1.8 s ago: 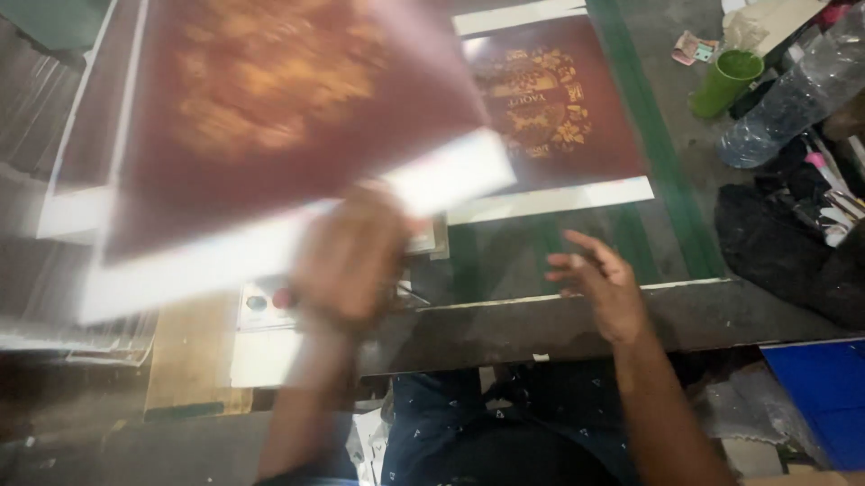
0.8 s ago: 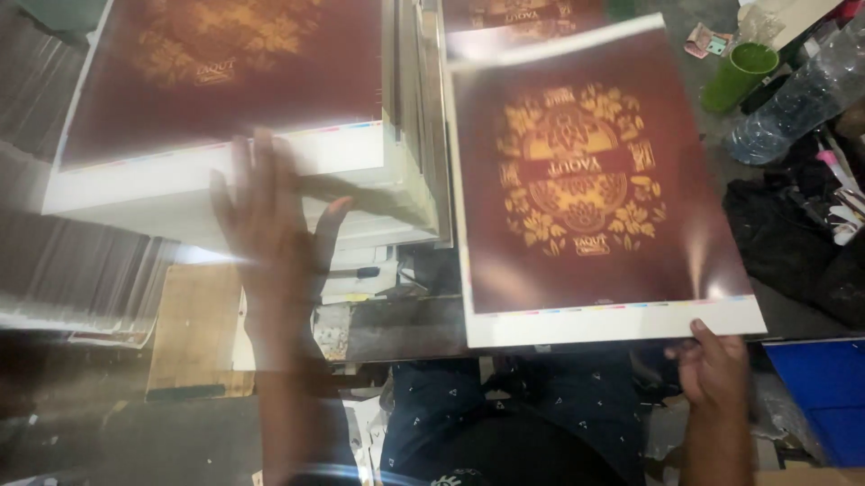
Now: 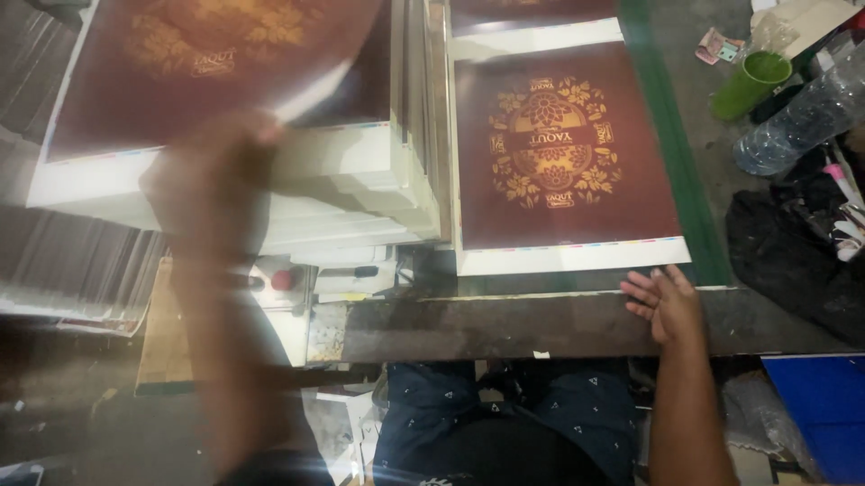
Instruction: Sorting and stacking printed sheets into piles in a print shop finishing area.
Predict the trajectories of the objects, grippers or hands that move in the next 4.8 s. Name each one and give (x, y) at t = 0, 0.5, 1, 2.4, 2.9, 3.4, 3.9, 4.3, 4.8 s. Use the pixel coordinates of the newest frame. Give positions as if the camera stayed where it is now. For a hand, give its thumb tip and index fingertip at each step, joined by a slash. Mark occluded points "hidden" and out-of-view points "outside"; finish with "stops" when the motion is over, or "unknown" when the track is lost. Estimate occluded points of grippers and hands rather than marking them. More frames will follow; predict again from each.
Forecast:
maroon and gold printed sheet: (230, 20) (340, 39) (456, 76) (553, 144) (518, 28) stops
maroon and gold printed sheet: hidden (113, 57) (113, 57) (174, 36) (364, 26) (478, 94) (586, 182) (553, 188) (526, 23)
left hand: (274, 132)/(268, 138) (506, 237)/(479, 212) (473, 432)/(443, 362) (217, 96)/(224, 117) (525, 251)/(503, 217) (403, 281)/(369, 240) (324, 178)/(284, 133) (297, 146)/(279, 142) (269, 116)/(269, 124)
right hand: (656, 272)/(660, 264) (577, 255)/(565, 221) (614, 251)/(610, 233) (661, 259)/(665, 251) (570, 260)/(554, 234) (634, 269)/(633, 250) (714, 340)/(722, 322) (669, 312)/(672, 295) (651, 272)/(656, 262)

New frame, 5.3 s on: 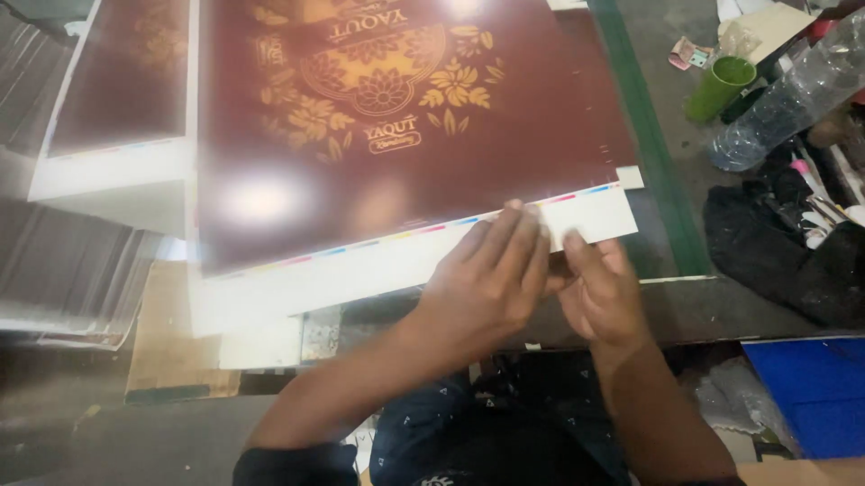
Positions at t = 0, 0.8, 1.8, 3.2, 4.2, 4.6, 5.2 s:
maroon and gold printed sheet: (365, 40) (568, 190) (537, 143) (537, 143) (537, 143) hidden hidden
maroon and gold printed sheet: (142, 54) (142, 54) (188, 33) (526, 209) outside stops
maroon and gold printed sheet: hidden hidden hidden (213, 35) (214, 7) outside (538, 109)
left hand: (546, 276)/(530, 230) (323, 175)/(283, 138) (240, 111)/(230, 118) (333, 170)/(283, 124) (272, 168)/(249, 171) (395, 215)/(395, 189) (329, 276)/(298, 246)
right hand: (581, 238)/(560, 210) (693, 343)/(700, 328) (642, 286)/(649, 273) (686, 357)/(694, 345) (628, 268)/(633, 254) (534, 251)/(530, 219) (643, 310)/(646, 290)

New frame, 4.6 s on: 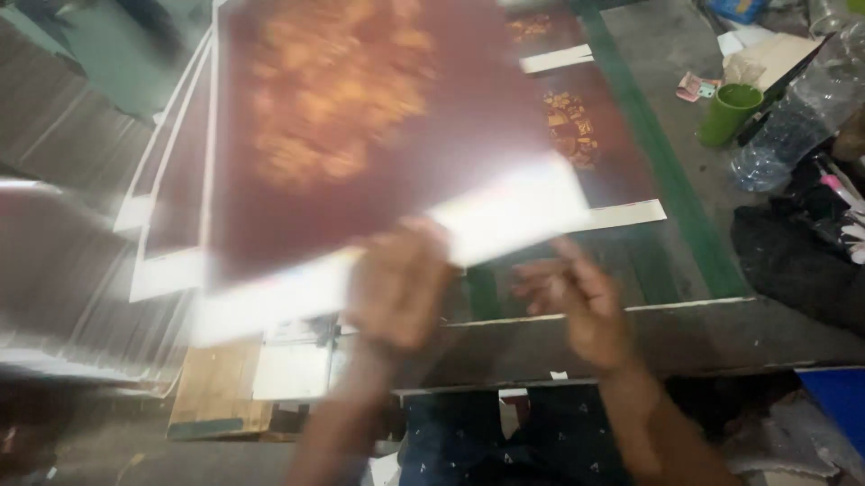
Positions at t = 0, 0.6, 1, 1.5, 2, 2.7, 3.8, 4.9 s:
maroon and gold printed sheet: (345, 74) (554, 151) (594, 213) (566, 208) (548, 169) hidden (491, 71) hidden
maroon and gold printed sheet: (182, 169) (182, 169) (301, 92) (317, 88) (309, 94) (394, 71) (549, 219) (486, 69)
maroon and gold printed sheet: hidden hidden hidden hidden hidden (198, 91) (249, 90) (348, 86)
left hand: (430, 252)/(430, 229) (371, 310)/(344, 284) (317, 239)/(323, 218) (305, 240)/(321, 217) (311, 248)/(325, 224) (497, 309)/(481, 261) (307, 199)/(292, 198) (507, 308)/(494, 267)
right hand: (561, 281)/(554, 252) (679, 338)/(680, 318) (715, 358)/(720, 345) (660, 331)/(654, 323) (628, 257)/(621, 259) (551, 239)/(547, 216) (646, 337)/(650, 324) (542, 244)/(528, 227)

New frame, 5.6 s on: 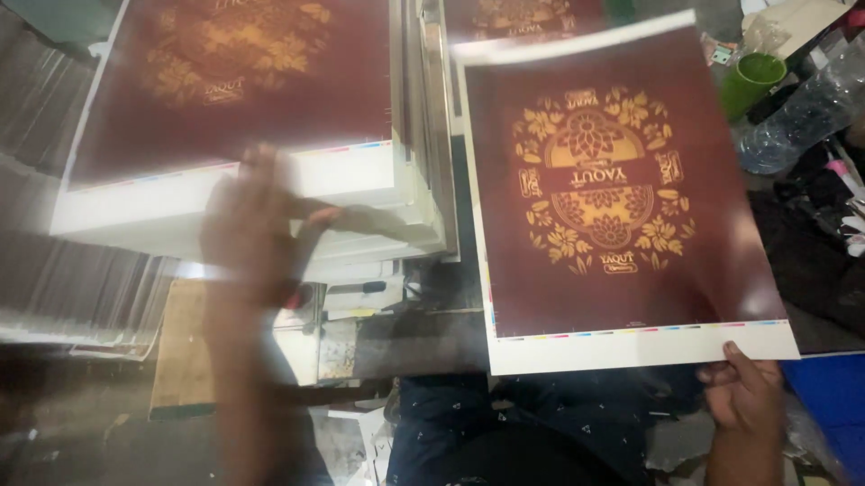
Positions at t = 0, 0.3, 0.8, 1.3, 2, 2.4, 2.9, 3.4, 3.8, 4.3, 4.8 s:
maroon and gold printed sheet: (599, 180) (579, 211) (554, 159) (534, 25) (534, 25) (534, 25) (534, 25) (534, 25) hidden hidden hidden
maroon and gold printed sheet: (236, 34) (236, 34) (230, 36) (317, 50) (506, 125) (592, 192) (562, 188) (534, 35) stops
maroon and gold printed sheet: hidden hidden hidden (229, 43) (229, 43) (229, 43) (229, 41) (230, 22) (356, 43) (499, 107) (598, 197)
left hand: (334, 216)/(291, 190) (302, 193)/(276, 187) (272, 175)/(265, 163) (439, 229)/(406, 204) (340, 259)/(312, 228) (303, 211)/(260, 152) (281, 193)/(253, 175) (220, 147)/(218, 149) (502, 242)/(474, 208) (326, 309)/(318, 291) (337, 215)/(282, 173)
right hand: (726, 344)/(734, 331) (712, 346)/(717, 338) (658, 256)/(659, 246) (597, 258)/(592, 237) (652, 290)/(654, 264) (716, 346)/(726, 331) (657, 303)/(663, 286) (645, 282)/(650, 269) (562, 256)/(554, 222) (648, 282)/(645, 259) (711, 350)/(721, 338)

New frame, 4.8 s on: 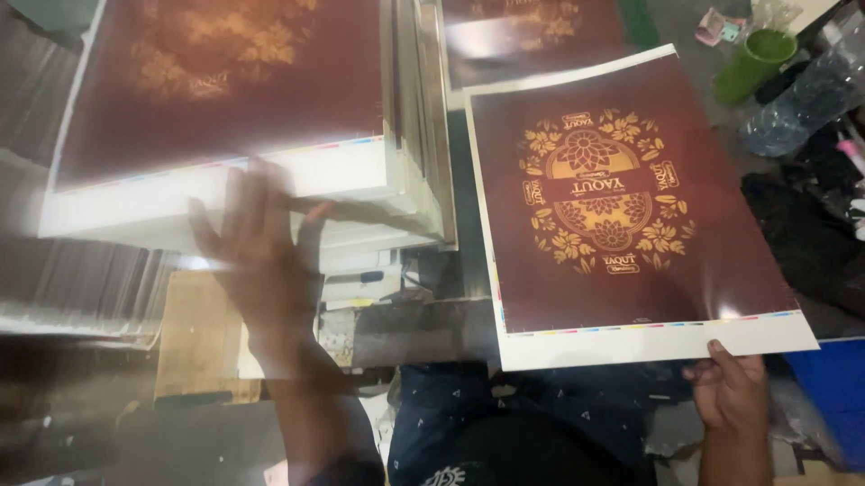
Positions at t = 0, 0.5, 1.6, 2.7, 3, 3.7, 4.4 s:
maroon and gold printed sheet: (599, 189) (561, 166) (528, 34) (528, 34) (528, 34) hidden hidden
maroon and gold printed sheet: (223, 27) (231, 37) (360, 37) (563, 181) (556, 148) (546, 113) (526, 43)
maroon and gold printed sheet: hidden hidden (124, 55) (223, 65) (225, 60) (397, 35) (588, 191)
left hand: (333, 208)/(276, 166) (302, 192)/(281, 174) (536, 292)/(517, 264) (309, 208)/(279, 190) (282, 211)/(267, 194) (555, 301)/(541, 269) (344, 214)/(274, 163)
right hand: (712, 343)/(722, 331) (651, 280)/(656, 268) (565, 253)/(552, 218) (675, 304)/(680, 286) (656, 252)/(660, 238) (579, 268)/(563, 232) (703, 340)/(710, 322)

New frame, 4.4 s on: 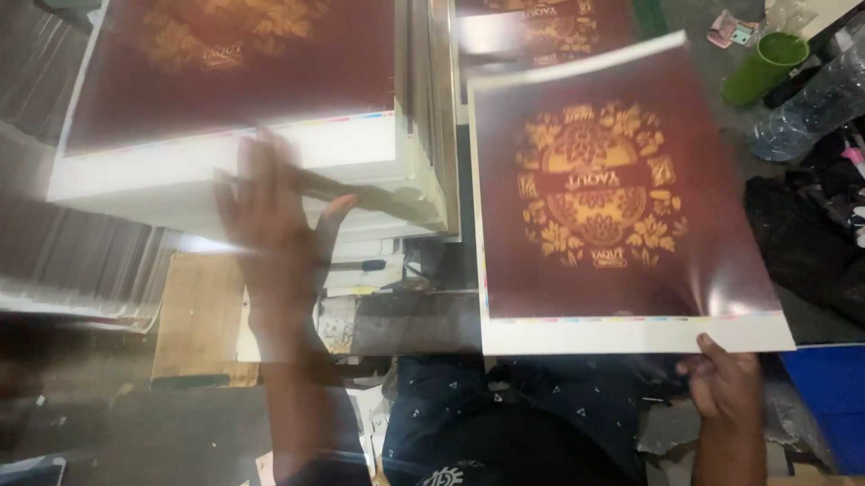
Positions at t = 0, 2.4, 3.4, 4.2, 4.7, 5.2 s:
maroon and gold printed sheet: (595, 182) (536, 6) (536, 6) hidden hidden hidden
maroon and gold printed sheet: (232, 20) hidden (564, 120) (619, 7) stops
maroon and gold printed sheet: hidden (276, 96) outside (372, 11) (569, 138) (577, 189)
left hand: (350, 195)/(281, 140) (613, 354)/(625, 325) (323, 171)/(305, 147) (562, 297)/(554, 243) (334, 200)/(283, 151) (311, 170)/(283, 148)

